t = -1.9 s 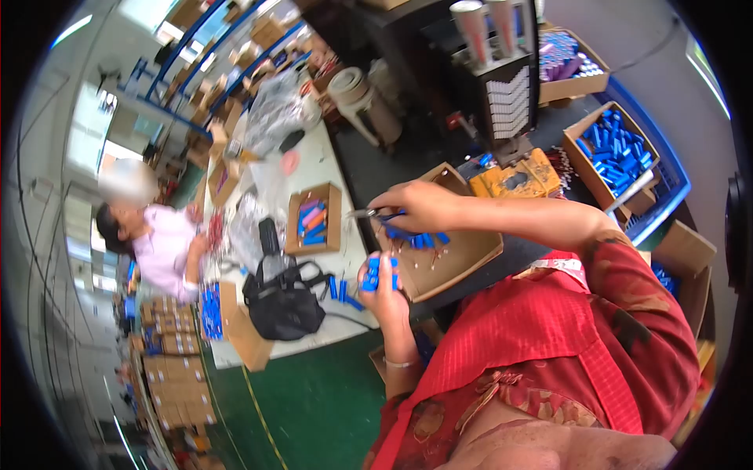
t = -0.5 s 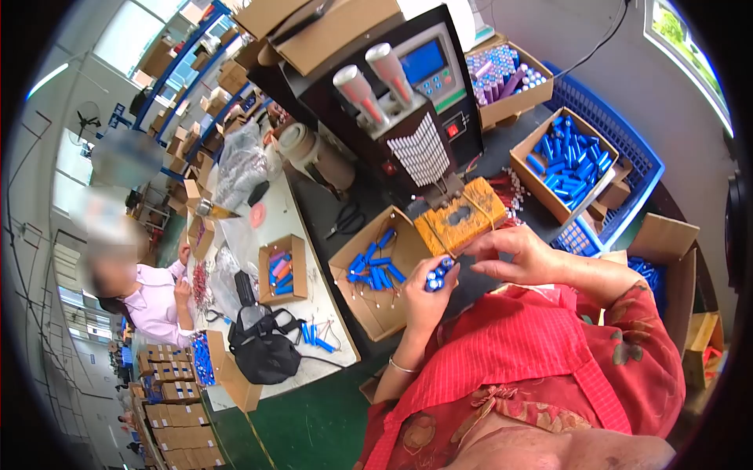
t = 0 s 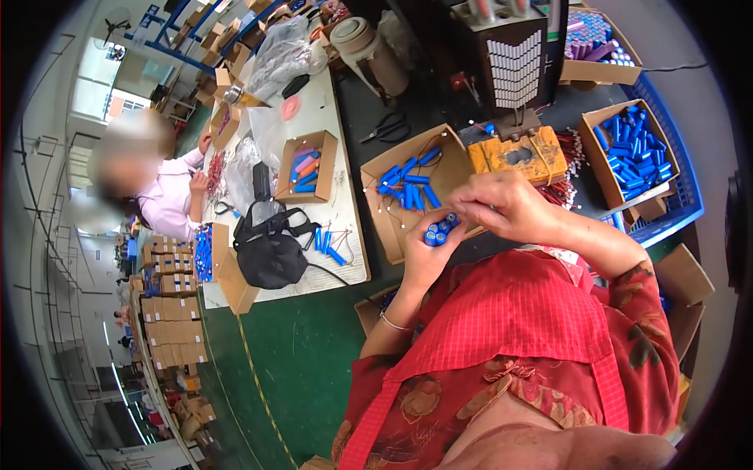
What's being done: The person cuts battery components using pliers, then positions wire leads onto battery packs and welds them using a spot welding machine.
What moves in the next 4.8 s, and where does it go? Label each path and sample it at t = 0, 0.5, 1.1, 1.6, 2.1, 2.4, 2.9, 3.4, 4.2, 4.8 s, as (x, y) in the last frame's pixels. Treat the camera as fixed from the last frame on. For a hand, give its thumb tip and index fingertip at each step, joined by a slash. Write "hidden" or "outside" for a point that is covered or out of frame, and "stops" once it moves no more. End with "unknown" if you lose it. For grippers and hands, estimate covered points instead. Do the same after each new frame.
black-handled scissors: (386, 129) (377, 133) (394, 226) (476, 226) (520, 216) (522, 222) (708, 173) (589, 94) hidden hidden
bunch of blue battery cells: (440, 230) (333, 260) (358, 236) (425, 224) (464, 215) (467, 215) (469, 203) (461, 209) (415, 203) (410, 205)
left hand: (461, 227)/(454, 217) (348, 247)/(338, 242) (377, 227)/(364, 219) (444, 219)/(436, 203) (486, 215)/(481, 200) (489, 213)/(483, 201) (489, 200)/(484, 191) (482, 203)/(475, 193) (434, 196)/(428, 190) (427, 200)/(424, 192)
right hand: (466, 210)/(456, 201) (390, 128)/(384, 127) (420, 232)/(395, 211) (488, 235)/(471, 211) (532, 231)/(516, 203) (524, 237)/(511, 208) (716, 161)/(709, 148) (594, 94)/(580, 90) (573, 100)/(566, 88) (557, 87)/(543, 73)

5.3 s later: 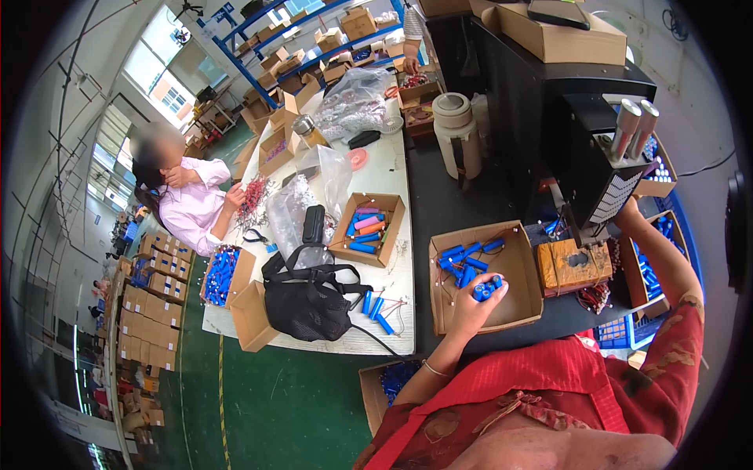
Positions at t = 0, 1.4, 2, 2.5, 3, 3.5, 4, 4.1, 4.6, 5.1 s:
bunch of blue battery cells: (486, 288) (486, 285) (486, 282) (484, 281) (486, 282) (517, 286) (538, 287) (541, 288) (541, 291) (569, 262)
red-black wire lead with white plug: hidden hidden hidden (611, 278) (566, 299) (572, 294) (567, 300) (568, 301) (564, 296) (592, 258)
left hand: (504, 288)/(500, 279) (503, 283)/(500, 278) (503, 281)/(497, 276) (503, 280)/(496, 274) (503, 283)/(498, 271) (535, 286)/(527, 278) (558, 288)/(553, 278) (561, 290)/(555, 279) (560, 294)/(553, 284) (581, 263)/(574, 251)
right hand: (608, 206)/(601, 195) (591, 220)/(583, 209) (607, 222)/(603, 218) (614, 281)/(615, 282) (581, 312)/(584, 311) (580, 302)/(580, 301) (580, 308)/(580, 309) (575, 315)/(574, 313) (566, 302)/(562, 309) (598, 263)/(596, 272)

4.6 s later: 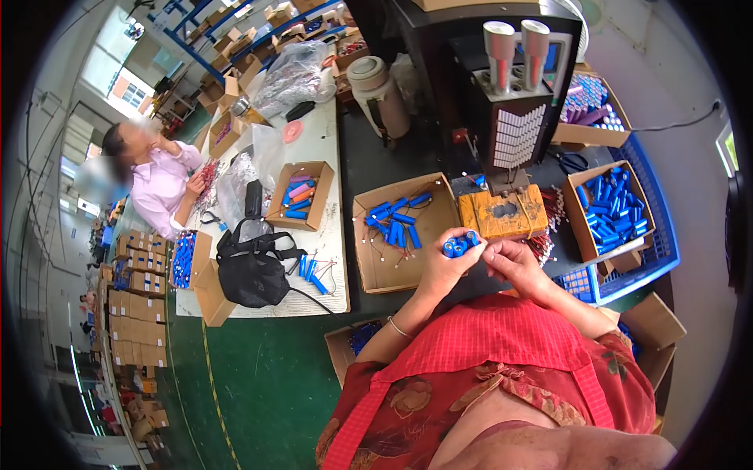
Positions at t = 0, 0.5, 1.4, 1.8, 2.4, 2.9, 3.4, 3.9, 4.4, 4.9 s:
bunch of blue battery cells: (459, 244) (491, 213) (493, 209) (492, 210) (491, 209) (488, 211) (478, 261) (468, 288) (475, 226) (487, 210)
red-black wire lead with white plug: (486, 249) (516, 209) (513, 203) (511, 204) (510, 206) (509, 206) (507, 248) (503, 305) (530, 219) (525, 217)
left hand: (480, 247)/(473, 236) (505, 214)/(497, 202) (505, 209)/(501, 197) (504, 208)/(500, 198) (506, 210)/(498, 197) (502, 215)/(493, 200) (485, 241)/(493, 242) (482, 283)/(484, 273) (489, 223)/(490, 215) (503, 214)/(496, 203)
right hand: (488, 255)/(486, 263) (522, 213)/(523, 223) (517, 207)/(517, 219) (516, 206)/(515, 217) (515, 208)/(514, 217) (516, 211)/(514, 217) (526, 257)/(526, 252) (514, 321)/(512, 304) (536, 236)/(539, 228) (518, 208)/(519, 204)

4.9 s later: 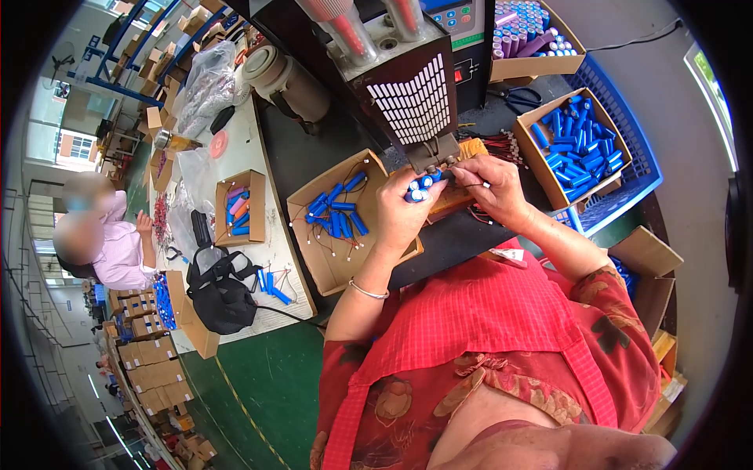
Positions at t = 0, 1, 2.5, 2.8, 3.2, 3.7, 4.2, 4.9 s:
bunch of blue battery cells: (421, 186) (385, 193) (436, 219) (425, 213) (428, 187) (425, 192) (334, 209) (294, 182)
red-black wire lead with white plug: hidden hidden (475, 228) (466, 213) (458, 177) stops
left hand: (441, 186)/(430, 174) (409, 184)/(396, 170) (465, 221)/(456, 200) (454, 214)/(446, 196) (442, 190)/(434, 174) (439, 192)/(430, 176) (356, 202)/(350, 186) (308, 173)/(312, 165)
right hand: (457, 176)/(458, 170) (475, 174)/(474, 162) (489, 242)/(479, 238) (469, 215)/(468, 223) (468, 183)/(471, 191) (469, 178)/(471, 188) stops

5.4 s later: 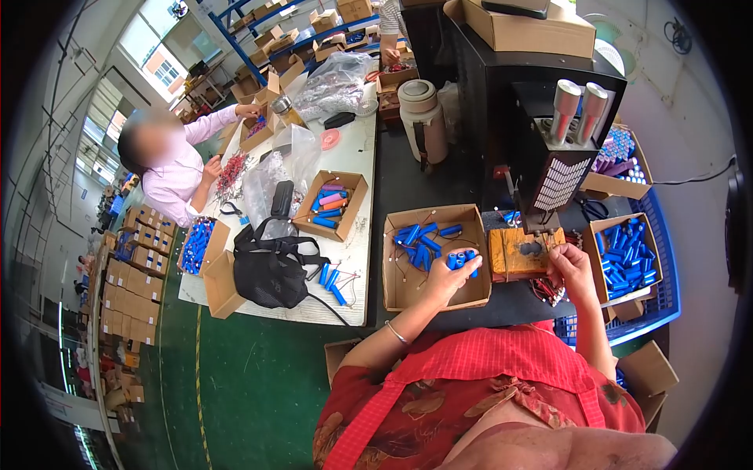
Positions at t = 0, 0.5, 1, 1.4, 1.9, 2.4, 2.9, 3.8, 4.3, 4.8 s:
bunch of blue battery cells: (461, 260) (410, 122) (466, 234) (483, 259) (493, 268) (493, 268) (495, 270) (524, 244) stops
left hand: (479, 262)/(477, 255) (423, 116)/(422, 123) (484, 237)/(486, 236) (499, 267)/(503, 256) (509, 277)/(509, 265) (509, 276)/(509, 266) (511, 277)/(511, 266) (536, 247)/(532, 239) stops

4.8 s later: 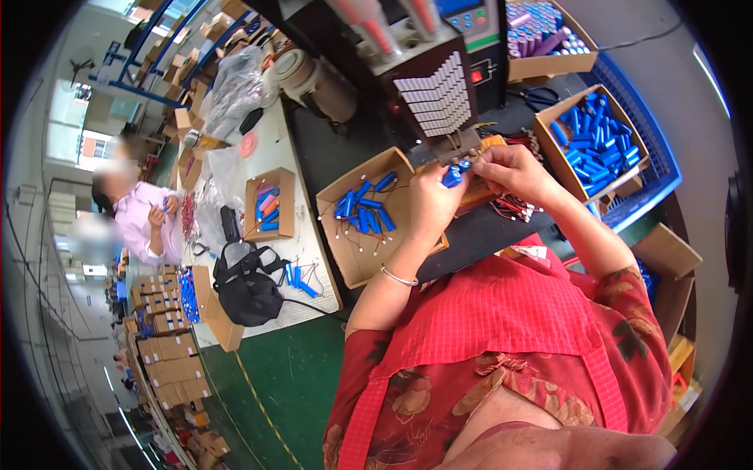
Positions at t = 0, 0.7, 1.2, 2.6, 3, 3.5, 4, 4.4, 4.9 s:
bunch of blue battery cells: (454, 174) (430, 196) (447, 180) (369, 227) (404, 216) (449, 202) (446, 205) (453, 211) (449, 180)
red-black wire lead with white plug: (473, 162) (471, 220) (475, 169) hidden hidden hidden hidden hidden hidden
red-black wire lead with white plug: hidden hidden hidden (532, 150) (541, 150) (553, 147) (499, 222) (487, 208) (483, 177)
left hand: (469, 172)/(458, 166) (450, 203)/(446, 186) (463, 176)/(455, 169) (380, 228)/(375, 216) (432, 215)/(421, 193) (476, 201)/(467, 180) (472, 201)/(465, 186) (478, 212)/(471, 195) (466, 180)/(459, 166)
right hand: (477, 166)/(482, 176) (491, 225)/(484, 216) (478, 170)/(478, 173) (541, 171)/(537, 166) (549, 158)/(548, 151) (564, 157)/(563, 155) (519, 239)/(512, 221) (487, 218)/(486, 223) (492, 184)/(492, 192)

